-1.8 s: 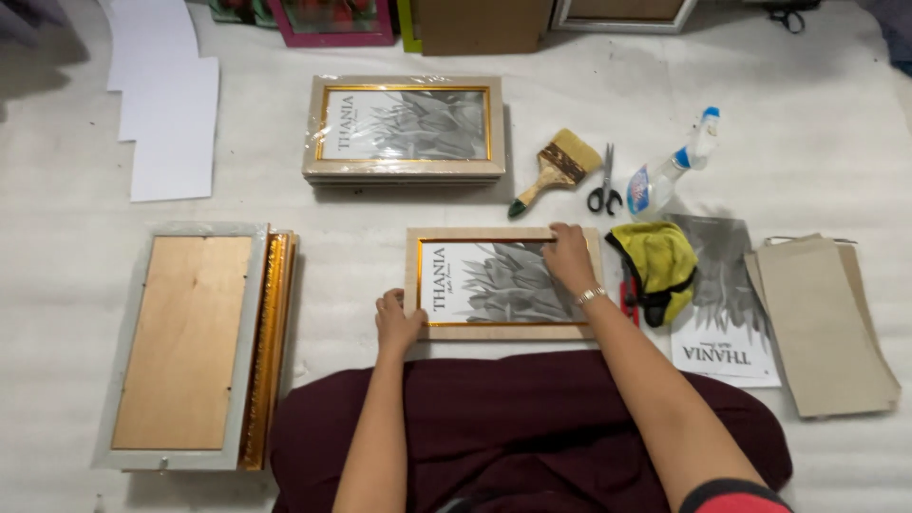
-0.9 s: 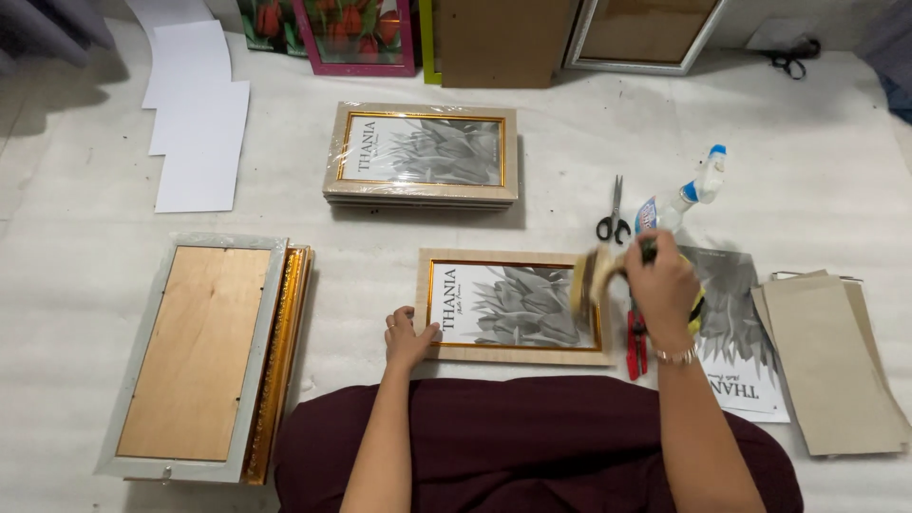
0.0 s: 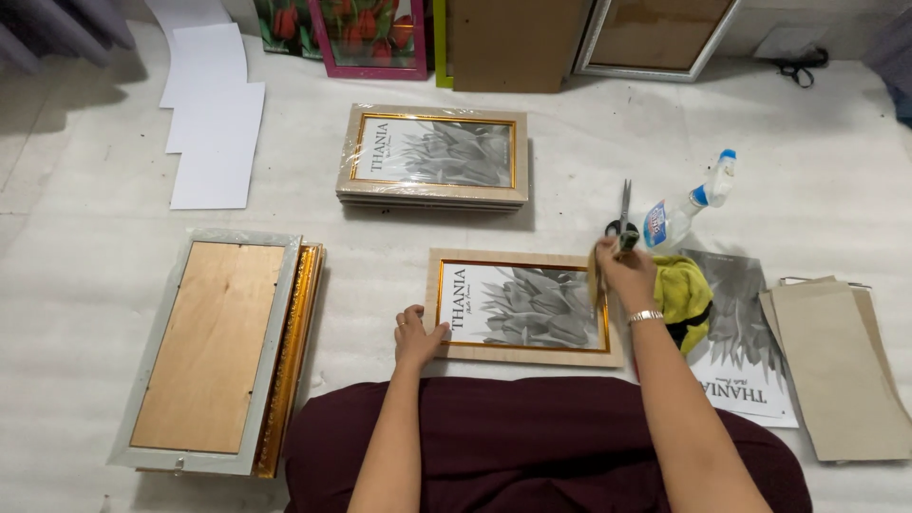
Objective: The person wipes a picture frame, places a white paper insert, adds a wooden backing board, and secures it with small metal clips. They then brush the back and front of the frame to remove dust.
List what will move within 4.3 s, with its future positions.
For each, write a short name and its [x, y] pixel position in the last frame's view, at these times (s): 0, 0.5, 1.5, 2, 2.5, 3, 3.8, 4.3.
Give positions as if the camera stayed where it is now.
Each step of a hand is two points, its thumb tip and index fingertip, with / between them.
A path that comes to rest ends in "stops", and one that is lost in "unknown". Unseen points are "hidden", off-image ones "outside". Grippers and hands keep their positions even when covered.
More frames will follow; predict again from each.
wide wooden paintbrush with green handle tip: [608, 261] [610, 316] [553, 322] [462, 302] [458, 256] [576, 268] [477, 270] [517, 289]
left hand: [448, 325]/[421, 311] [448, 326]/[421, 311] [427, 300]/[423, 311] [403, 299]/[425, 309] [409, 296]/[421, 307] [417, 300]/[419, 310] stops
right hand: [600, 249]/[606, 258] [593, 304]/[613, 311] [539, 327]/[539, 311] [451, 301]/[449, 289] [447, 258]/[448, 248] [568, 262]/[576, 254] [464, 264]/[473, 259] [509, 284]/[513, 275]

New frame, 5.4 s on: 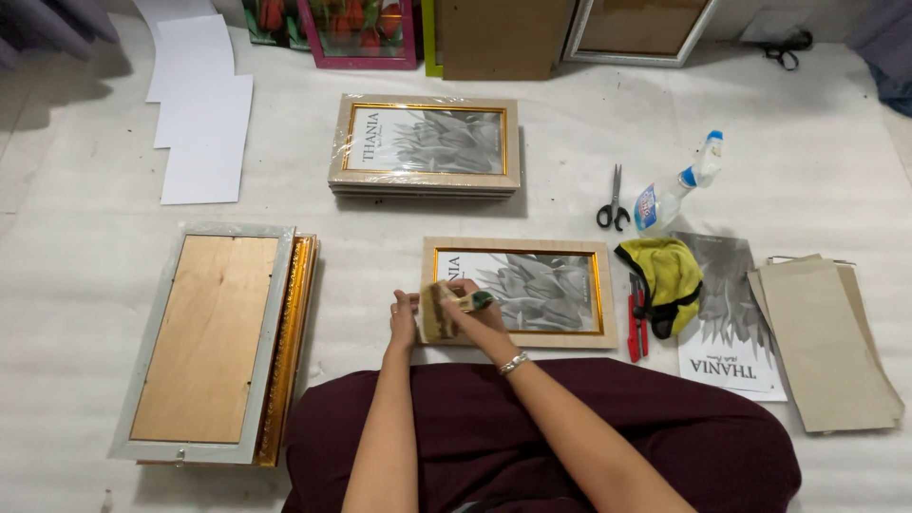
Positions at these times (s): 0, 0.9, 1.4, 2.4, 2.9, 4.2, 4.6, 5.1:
wide wooden paintbrush with green handle tip: [449, 308] [597, 315] [599, 305] [600, 222] [566, 215] [461, 289] [465, 212] [455, 255]
left hand: [396, 287]/[419, 295] [408, 287]/[422, 296] [413, 286]/[417, 295] [417, 287]/[417, 296] [419, 290]/[418, 299] [406, 285]/[424, 296] stops
right hand: [438, 303]/[444, 287] [571, 317]/[588, 307] [582, 314]/[602, 304] [582, 234]/[593, 217] [559, 216]/[560, 207] [453, 293]/[464, 288] [466, 222]/[467, 206] [474, 262]/[456, 247]

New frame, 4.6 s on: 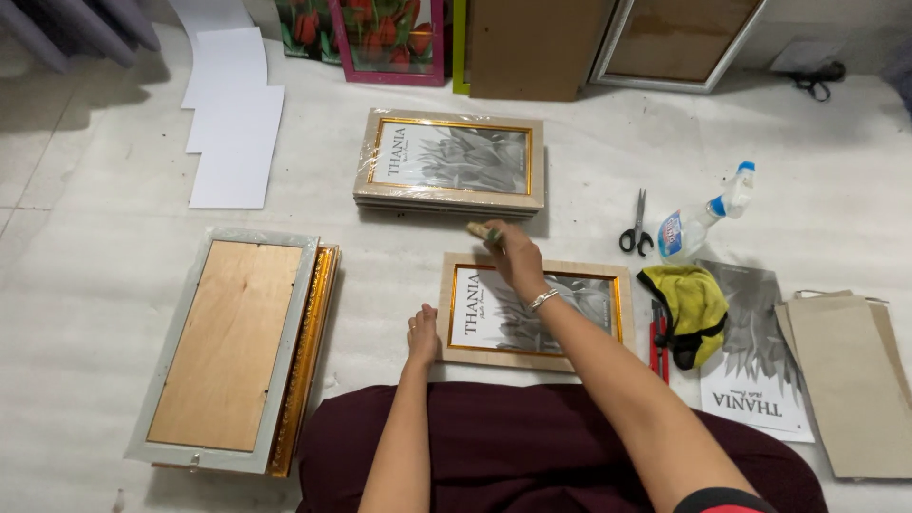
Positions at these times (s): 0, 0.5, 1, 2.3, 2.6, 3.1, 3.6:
wide wooden paintbrush with green handle tip: [484, 234] [472, 277] [621, 283] [553, 317] [453, 307] [605, 335] [503, 343]
right hand: [485, 244]/[488, 228] [491, 285]/[474, 269] [639, 288]/[623, 281] [547, 322]/[555, 289] [438, 311]/[443, 281] [587, 338]/[606, 330] [498, 341]/[500, 311]

